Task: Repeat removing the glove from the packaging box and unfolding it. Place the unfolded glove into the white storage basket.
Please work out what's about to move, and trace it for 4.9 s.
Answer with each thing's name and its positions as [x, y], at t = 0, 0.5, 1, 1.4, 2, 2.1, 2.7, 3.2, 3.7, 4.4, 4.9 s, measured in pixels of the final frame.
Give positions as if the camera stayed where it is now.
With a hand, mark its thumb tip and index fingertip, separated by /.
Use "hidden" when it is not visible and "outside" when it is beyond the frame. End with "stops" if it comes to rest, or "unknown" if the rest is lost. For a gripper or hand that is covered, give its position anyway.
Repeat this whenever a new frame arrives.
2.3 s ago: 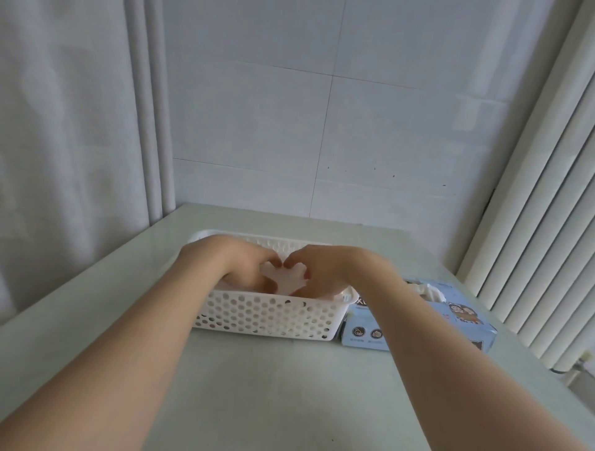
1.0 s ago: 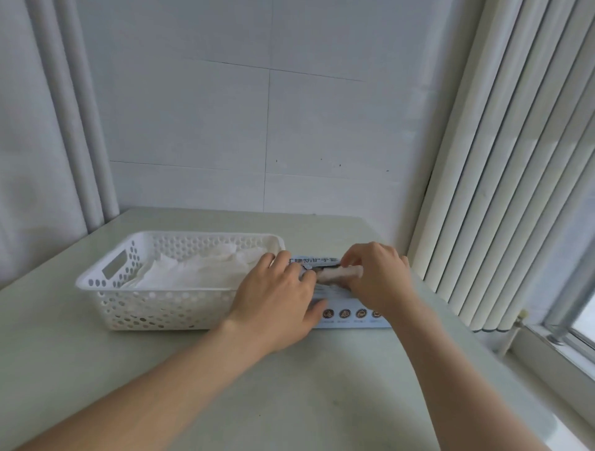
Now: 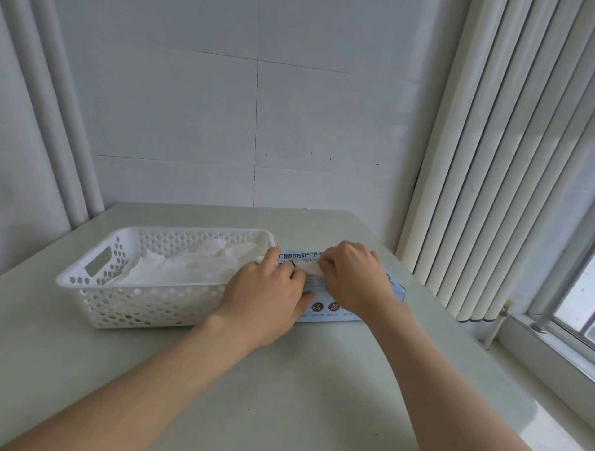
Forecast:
white disposable glove: [311, 268] [312, 266] [316, 245] [342, 227] [325, 237] [322, 245] [289, 276] [270, 267] [244, 268] [191, 252] [194, 268]
left hand: [306, 290]/[277, 288] [306, 290]/[277, 289] [291, 298]/[276, 282] [300, 295]/[279, 284] [304, 244]/[293, 268] [310, 223]/[301, 252] [289, 214]/[284, 219] [259, 207]/[258, 225] [246, 188]/[246, 202] [173, 213]/[154, 217] [134, 246]/[143, 226]
right hand: [326, 259]/[324, 266] [327, 252]/[331, 263] [329, 227]/[322, 229] [377, 204]/[367, 200] [354, 207]/[339, 212] [338, 215]/[324, 217] [286, 236]/[299, 220] [296, 241]/[286, 229] [297, 251]/[280, 250] [240, 206]/[230, 200] [195, 250]/[202, 240]

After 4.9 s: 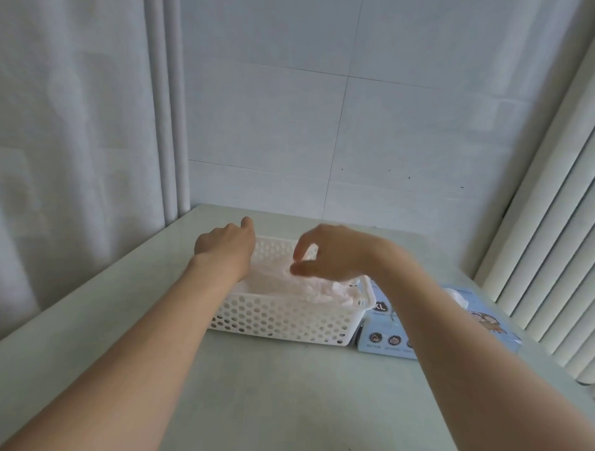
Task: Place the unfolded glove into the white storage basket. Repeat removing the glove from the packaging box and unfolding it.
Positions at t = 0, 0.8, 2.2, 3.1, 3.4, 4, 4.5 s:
white disposable glove: [286, 282] [322, 281] [278, 280] stops
white disposable glove: [456, 298] [456, 298] [424, 276] [410, 274] [391, 283] [359, 304] [363, 289]
left hand: [229, 252]/[238, 233] [315, 297]/[297, 283] [400, 323]/[379, 312] [391, 238]/[376, 261] [377, 232]/[359, 251] [393, 213]/[361, 253] [341, 210]/[344, 213]
right hand: [292, 265]/[294, 254] [354, 256]/[329, 250] [456, 253]/[444, 261] [426, 275]/[418, 292] [440, 236]/[396, 273] [411, 254]/[395, 270] [398, 289]/[394, 288]

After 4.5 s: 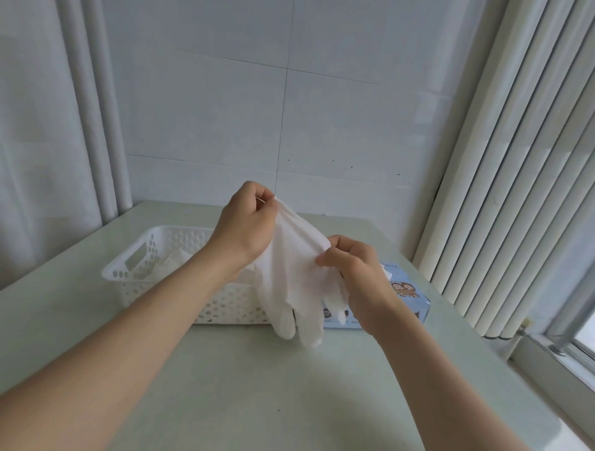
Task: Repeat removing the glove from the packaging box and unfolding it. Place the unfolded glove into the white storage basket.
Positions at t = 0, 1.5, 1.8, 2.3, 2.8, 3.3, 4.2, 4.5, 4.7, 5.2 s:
white disposable glove: [297, 270] [240, 272] [246, 265] [214, 262] stops
white disposable glove: hidden [368, 271] [368, 271] [352, 271] [337, 272] [342, 274] [345, 262] [351, 255] [376, 244] [357, 268]
left hand: [270, 196]/[273, 199] [219, 287]/[225, 262] [218, 273]/[223, 258] [320, 257]/[311, 248] [329, 300]/[310, 285] [330, 296]/[319, 278] [328, 299]/[326, 263] [329, 295]/[333, 264] [329, 294]/[333, 266] [336, 271]/[331, 261]
right hand: [320, 265]/[320, 265] [243, 285]/[243, 269] [229, 278]/[243, 256] [325, 265]/[321, 252] [354, 259]/[350, 264] [371, 239]/[368, 246] [364, 245]/[357, 249] [380, 233]/[369, 238] [414, 221]/[401, 223] [371, 231]/[367, 233]

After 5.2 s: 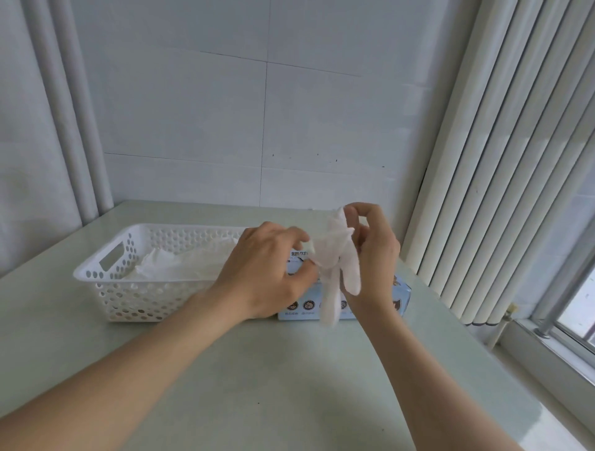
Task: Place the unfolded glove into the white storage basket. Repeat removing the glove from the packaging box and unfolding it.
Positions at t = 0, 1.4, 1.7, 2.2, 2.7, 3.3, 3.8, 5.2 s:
white disposable glove: [335, 259] [294, 277] [262, 256] [203, 248] [185, 257] [207, 246] [190, 260] [190, 260]
white disposable glove: hidden hidden hidden [349, 259] [349, 259] [349, 259] [322, 263] [356, 235]
left hand: [314, 263]/[311, 253] [273, 190]/[238, 223] [243, 182]/[215, 210] [171, 204]/[160, 218] [190, 244]/[189, 231] [213, 259]/[205, 254] [301, 273]/[285, 271] [309, 288]/[288, 290]
right hand: [349, 221]/[344, 224] [304, 249]/[315, 256] [301, 234]/[307, 231] [233, 219]/[245, 210] [210, 269]/[236, 250] [222, 260]/[236, 239] [324, 246]/[340, 243] [373, 226]/[371, 213]

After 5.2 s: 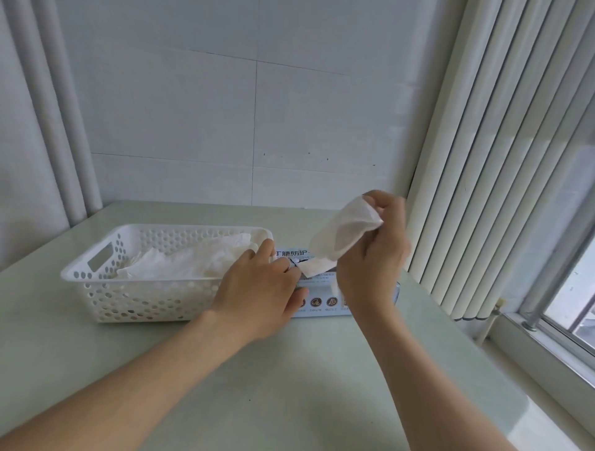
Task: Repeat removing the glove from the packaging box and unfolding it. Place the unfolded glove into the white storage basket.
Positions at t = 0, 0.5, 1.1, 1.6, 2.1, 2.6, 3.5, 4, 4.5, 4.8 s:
white disposable glove: [342, 232] [307, 285] [281, 278] [259, 262] [232, 256] [177, 256] [190, 259] [177, 258] stops
white disposable glove: hidden hidden hidden hidden hidden [295, 256] [295, 256] [295, 256] [308, 251] [312, 250]
left hand: [299, 286]/[279, 288] [294, 251]/[284, 229] [287, 220]/[273, 235] [266, 200]/[258, 223] [209, 199]/[197, 223] [128, 236]/[134, 227] [207, 264]/[192, 269] [285, 251]/[274, 260] [301, 285]/[281, 272] [302, 285]/[279, 277]
right hand: [361, 223]/[359, 210] [308, 234]/[299, 243] [266, 265]/[299, 233] [293, 261]/[296, 271] [259, 212]/[266, 221] [198, 229]/[210, 213] [212, 253]/[222, 245] [325, 267]/[314, 244] [329, 243]/[321, 241] [331, 233]/[332, 235]

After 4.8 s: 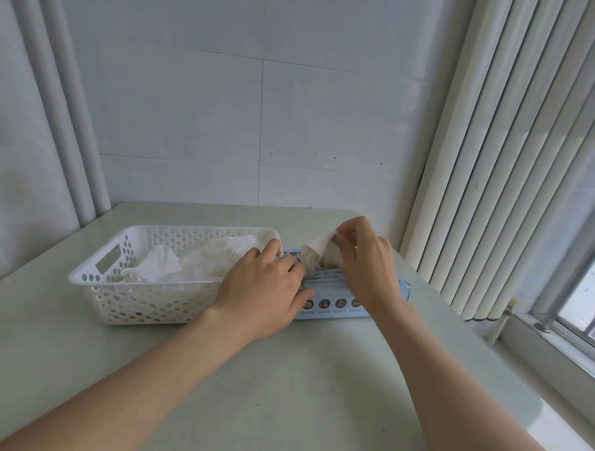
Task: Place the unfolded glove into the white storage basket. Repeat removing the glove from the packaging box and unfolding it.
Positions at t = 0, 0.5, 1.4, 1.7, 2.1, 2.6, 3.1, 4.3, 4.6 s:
white disposable glove: [323, 252] [330, 245] [342, 245] [330, 244] [313, 256] [293, 254] [282, 248] [199, 246] [179, 251]
left hand: [310, 286]/[287, 278] [308, 292]/[298, 259] [310, 277]/[306, 264] [305, 223]/[308, 227] [309, 224]/[303, 230] [284, 223]/[291, 218] [265, 210]/[276, 211] [163, 215]/[166, 222] [143, 234]/[144, 224]
right hand: [340, 233]/[341, 235] [359, 218]/[352, 228] [389, 203]/[372, 214] [352, 217]/[344, 219] [340, 219]/[313, 234] [316, 222]/[307, 227] [321, 220]/[312, 238] [240, 210]/[242, 206] [241, 237]/[234, 216]

